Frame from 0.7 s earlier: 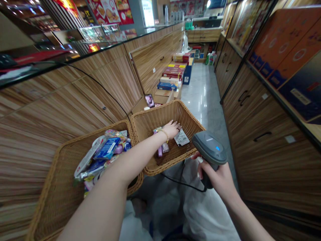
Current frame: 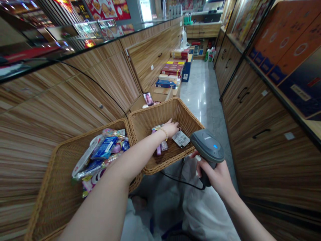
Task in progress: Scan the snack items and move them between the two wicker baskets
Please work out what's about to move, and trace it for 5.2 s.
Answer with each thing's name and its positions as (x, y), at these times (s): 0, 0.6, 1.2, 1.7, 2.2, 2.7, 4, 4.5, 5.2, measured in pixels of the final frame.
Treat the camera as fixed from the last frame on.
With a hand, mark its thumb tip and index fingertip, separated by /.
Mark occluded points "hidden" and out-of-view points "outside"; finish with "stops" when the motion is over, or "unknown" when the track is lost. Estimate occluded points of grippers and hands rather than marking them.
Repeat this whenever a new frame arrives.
gray barcode scanner: (208, 147) (204, 151) (187, 163) (172, 164) (172, 166) (174, 165) (194, 156) (197, 155) (196, 153)
long white snack pack: (180, 137) (176, 130) (133, 141) (134, 142) (136, 140) (136, 139) (101, 141) stops
left hand: (173, 136)/(179, 130) (167, 134)/(169, 121) (135, 145)/(127, 127) (135, 147)/(125, 130) (136, 148)/(126, 130) (134, 147)/(123, 130) (129, 145)/(124, 128) (150, 137)/(159, 131) (158, 132)/(160, 136)
right hand: (195, 156)/(193, 161) (192, 163)/(190, 169) (174, 180)/(177, 185) (170, 182)/(170, 181) (169, 185)/(173, 189) (170, 184)/(172, 186) (181, 170)/(183, 177) (184, 167)/(185, 174) (184, 165)/(187, 175)

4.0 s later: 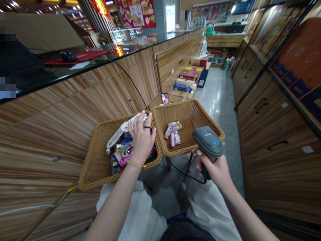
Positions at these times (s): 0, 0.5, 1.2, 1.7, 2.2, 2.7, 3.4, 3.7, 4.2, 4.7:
gray barcode scanner: (208, 143) (211, 142) (210, 141) (209, 141) (207, 143) (195, 149) (186, 152) (185, 152) (187, 152) (190, 151)
lilac candy stick pack: (168, 132) (168, 132) (168, 132) (168, 133) (170, 126) (163, 124) (157, 128) (158, 129) (158, 129) (132, 129)
left hand: (154, 129)/(152, 115) (168, 127)/(176, 124) (173, 127)/(174, 130) (173, 127)/(174, 130) (168, 123)/(170, 123) (158, 125)/(156, 125) (150, 129)/(150, 129) (149, 129)/(150, 129) (150, 130)/(149, 129) (128, 127)/(125, 130)
right hand: (196, 151)/(197, 159) (199, 149)/(199, 157) (198, 149)/(199, 158) (198, 149)/(199, 157) (196, 153)/(196, 158) (187, 161)/(192, 167) (181, 167)/(184, 170) (180, 166)/(184, 170) (180, 166)/(184, 170) (184, 164)/(187, 167)

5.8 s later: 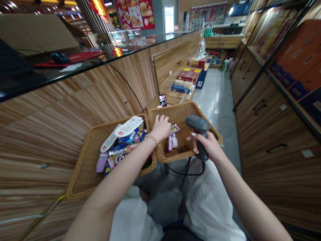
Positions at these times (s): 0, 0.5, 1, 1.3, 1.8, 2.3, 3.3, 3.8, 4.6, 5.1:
gray barcode scanner: (199, 127) (199, 127) (199, 128) (199, 129) (189, 134) (169, 147) (169, 150) (185, 141) (196, 130) (197, 128)
lilac candy stick pack: (170, 143) (170, 143) (171, 138) (171, 136) (155, 128) (155, 132) (156, 130) (122, 130) (105, 142) (105, 142)
left hand: (169, 130)/(170, 128) (173, 143)/(172, 136) unknown
right hand: (191, 133)/(192, 137) (191, 134)/(192, 138) (190, 135)/(191, 139) (191, 135)/(192, 139) (182, 144)/(185, 147) (165, 162)/(170, 163) (165, 164)/(169, 165) (177, 153)/(181, 157) (188, 137)/(189, 140) (190, 135)/(190, 142)

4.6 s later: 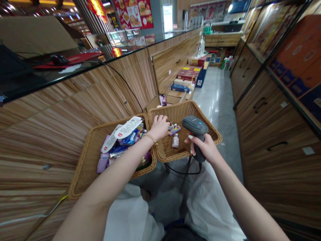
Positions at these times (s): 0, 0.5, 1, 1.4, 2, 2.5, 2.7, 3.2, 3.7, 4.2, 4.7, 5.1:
gray barcode scanner: (196, 129) (196, 127) (195, 128) (195, 130) (178, 145) (174, 149) (175, 149) (176, 148) (181, 144) (199, 131) stops
clear silvery snack packet: (176, 141) (176, 141) (172, 135) (168, 129) (158, 131) (159, 131) (159, 131) (157, 130) (109, 141) (115, 156) stops
right hand: (187, 136)/(189, 139) (189, 134)/(189, 141) (188, 136)/(189, 140) (186, 138)/(188, 141) (173, 159)/(178, 163) (173, 161)/(178, 165) (173, 161)/(178, 165) (173, 160)/(178, 165) (176, 157)/(180, 161) (190, 138)/(191, 141) stops

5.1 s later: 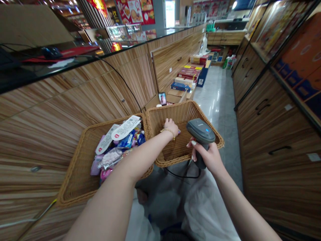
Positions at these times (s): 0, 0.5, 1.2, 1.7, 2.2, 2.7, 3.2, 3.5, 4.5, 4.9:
gray barcode scanner: (201, 134) (200, 136) (175, 156) (174, 157) (178, 155) (190, 146) (207, 135) (207, 135) (206, 135) (199, 143)
purple and yellow candy stick pack: (177, 133) (162, 129) (146, 137) (146, 136) (133, 136) (125, 143) (116, 150) stops
small white candy roll: (170, 129) (170, 129) (170, 129) (170, 129) (170, 129) (170, 129) (170, 129) (170, 129) (172, 128) (152, 134)
left hand: (178, 133)/(176, 130) (157, 129)/(156, 134) (134, 136)/(139, 139) (135, 135)/(138, 138) (118, 136)/(122, 136) (131, 131)/(126, 123) (172, 135)/(172, 125) (176, 133)/(178, 127) (169, 126)/(170, 124) (144, 142)/(146, 133)
right hand: (191, 141)/(191, 144) (190, 144)/(190, 145) (168, 170)/(172, 176) (169, 171)/(171, 175) (171, 170)/(176, 174) (180, 157)/(182, 162) (198, 142)/(197, 143) (198, 142)/(196, 143) (197, 141)/(196, 143) (189, 151)/(189, 152)

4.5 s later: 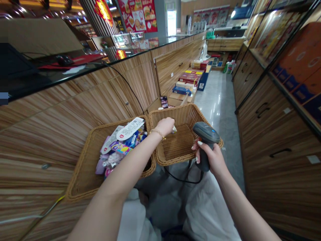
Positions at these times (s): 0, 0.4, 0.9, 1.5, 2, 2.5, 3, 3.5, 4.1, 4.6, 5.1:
gray barcode scanner: (206, 135) (199, 142) (172, 158) (170, 160) (170, 160) (173, 161) (170, 170) (173, 181) (183, 191) (182, 173) (179, 176)
small white candy roll: (174, 129) (155, 134) (148, 140) (148, 142) (148, 142) (134, 148) (144, 153) stops
left hand: (171, 128)/(172, 126) (147, 142)/(149, 134) (139, 149)/(142, 141) (138, 149)/(141, 142) (138, 149)/(141, 142) (137, 151)/(131, 145) (105, 180)/(106, 182) (117, 172)/(115, 175) (100, 176)/(104, 175) (131, 142)/(123, 131) (136, 137)/(126, 129)
right hand: (197, 141)/(196, 143) (189, 149)/(190, 152) (167, 174)/(170, 177) (165, 176)/(169, 179) (165, 176)/(169, 178) (167, 177)/(170, 180) (161, 185)/(166, 189) (162, 201)/(166, 203) (171, 212)/(178, 213) (169, 192)/(175, 197) (168, 196)/(170, 202)

